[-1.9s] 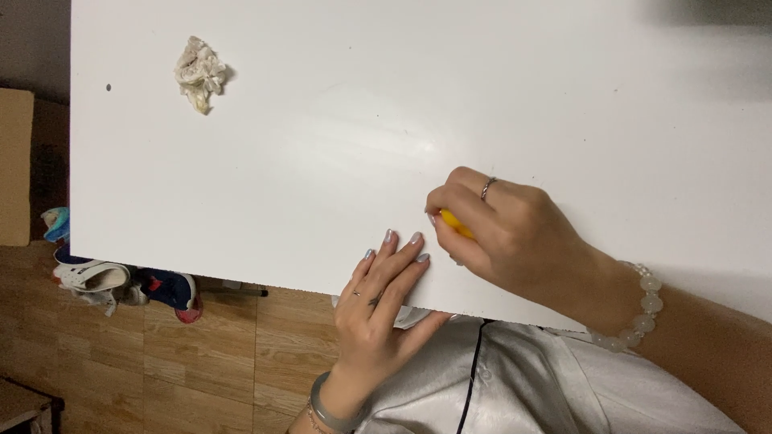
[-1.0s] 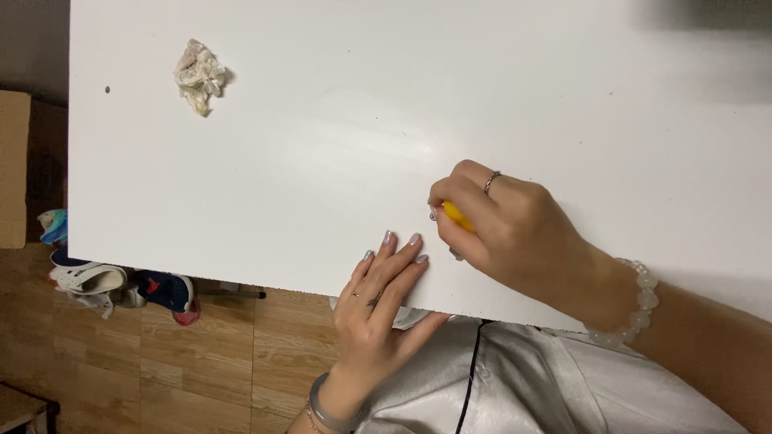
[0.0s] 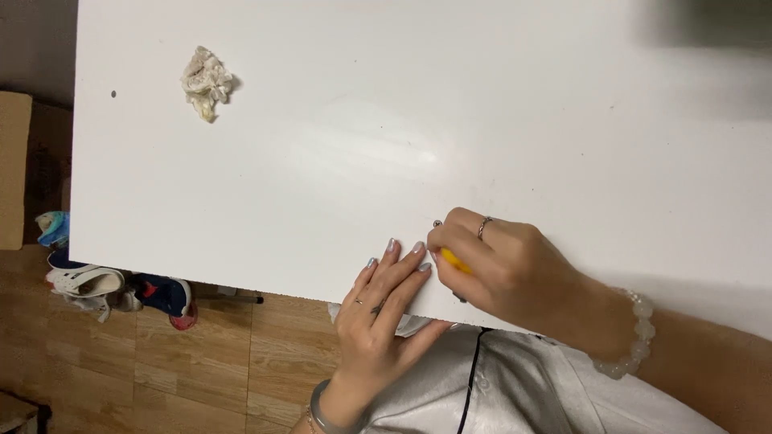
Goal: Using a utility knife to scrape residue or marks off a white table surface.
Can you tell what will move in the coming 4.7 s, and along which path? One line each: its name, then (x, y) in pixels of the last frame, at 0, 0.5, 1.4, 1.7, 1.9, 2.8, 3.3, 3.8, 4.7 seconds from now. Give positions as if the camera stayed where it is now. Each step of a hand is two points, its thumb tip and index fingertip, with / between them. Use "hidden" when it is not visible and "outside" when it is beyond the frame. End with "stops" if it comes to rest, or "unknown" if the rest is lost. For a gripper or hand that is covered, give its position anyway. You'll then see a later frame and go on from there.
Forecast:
yellow scraper knife with gray tip: (456, 263) (464, 244) (462, 255) (466, 240) (465, 238) (468, 231) (467, 257) (462, 275) (456, 283)
right hand: (443, 242)/(462, 265) (444, 224)/(449, 233) (446, 232)/(457, 249) (453, 218)/(450, 228) (455, 216)/(452, 228) (458, 205)/(464, 226) (455, 232)/(448, 243) (452, 246)/(451, 259) (447, 256)/(444, 269)

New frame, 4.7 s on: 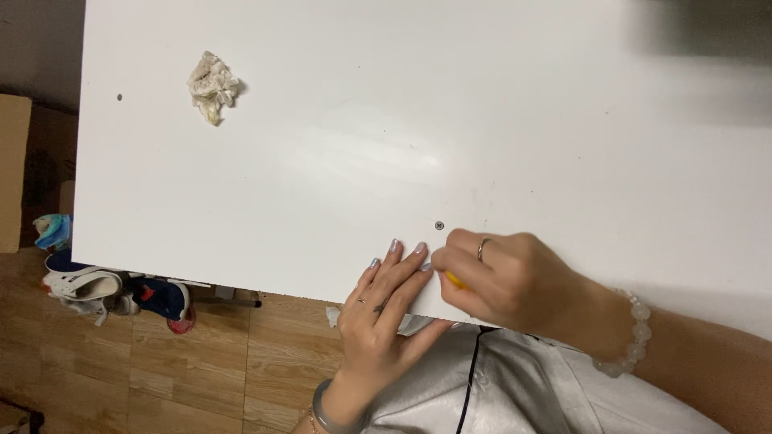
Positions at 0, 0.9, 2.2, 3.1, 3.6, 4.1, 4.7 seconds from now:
yellow scraper knife with gray tip: (457, 282) (468, 276) (460, 281) (459, 272) (461, 266) (454, 279) (550, 183)
left hand: (452, 314)/(428, 270) (453, 314)/(429, 272) (452, 314)/(428, 271) (453, 314)/(429, 272) (454, 315)/(429, 270) (452, 314)/(428, 272) (484, 372)/(471, 314)
right hand: (449, 256)/(446, 268) (466, 247)/(473, 269) (455, 254)/(450, 265) (456, 244)/(471, 273) (452, 240)/(455, 250) (449, 254)/(448, 260) (521, 154)/(539, 150)

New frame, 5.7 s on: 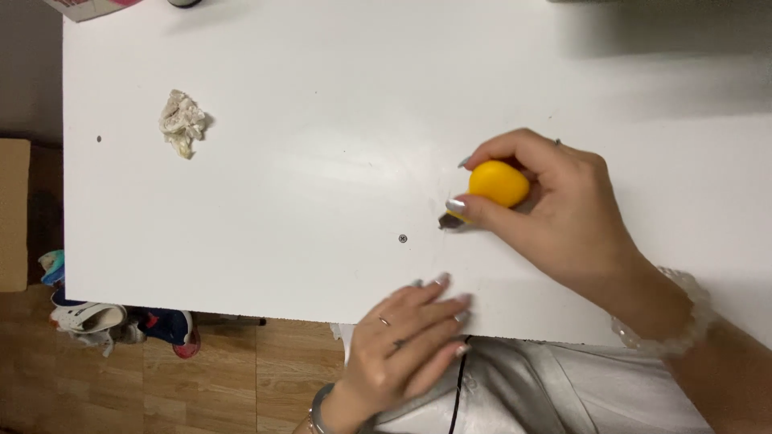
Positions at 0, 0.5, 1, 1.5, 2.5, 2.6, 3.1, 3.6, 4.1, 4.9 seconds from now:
yellow scraper knife with gray tip: (489, 192) (521, 232) (513, 245) (541, 246) (543, 314) (540, 314) (538, 317) (532, 321) (521, 323) (524, 329)
left hand: (465, 344)/(459, 327) (437, 319)/(441, 319) (433, 312)/(434, 315) (437, 310)/(438, 309) (435, 309)/(436, 310) (435, 309)/(436, 310) (435, 307)/(435, 307) (434, 306)/(435, 306) stops
right hand: (456, 202)/(473, 173) (494, 237)/(502, 203) (486, 246)/(495, 223) (512, 240)/(532, 222) (532, 311)/(526, 300) (528, 312)/(518, 294) (523, 314)/(513, 295) (521, 318)/(516, 313) (510, 324)/(507, 314) (515, 333)/(506, 315)

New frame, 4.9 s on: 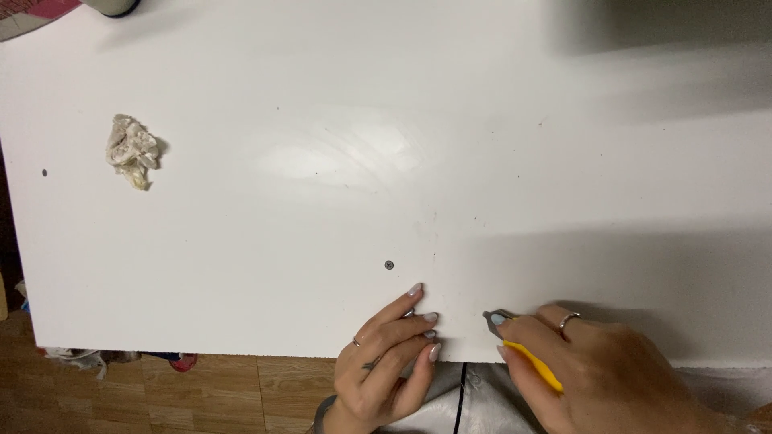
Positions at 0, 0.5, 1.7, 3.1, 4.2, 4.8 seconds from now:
right hand: (517, 356)/(507, 338) (507, 351)/(503, 342) (521, 355)/(514, 346) (518, 358)/(510, 348) (522, 356)/(516, 352) (509, 358)/(516, 353)

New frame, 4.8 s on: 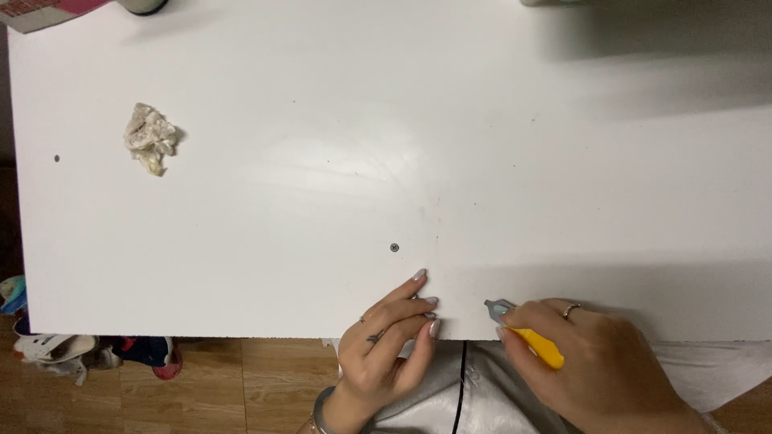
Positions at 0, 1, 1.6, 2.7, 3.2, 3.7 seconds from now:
yellow scraper knife with gray tip: (528, 336) (517, 327) (518, 362) (526, 356) (514, 350) (512, 342)
right hand: (506, 336)/(513, 331) (499, 324)/(501, 320) (510, 360)/(509, 355) (515, 349)/(522, 358) (509, 347)/(515, 349) (505, 339)/(505, 339)

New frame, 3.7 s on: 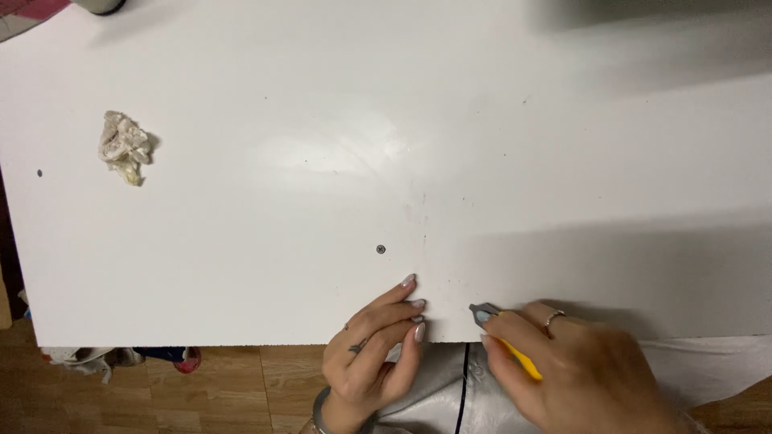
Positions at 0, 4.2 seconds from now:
yellow scraper knife with gray tip: (509, 344) (482, 327)
left hand: (417, 324)/(416, 330) outside
right hand: (501, 340)/(502, 340) (472, 319)/(465, 316)

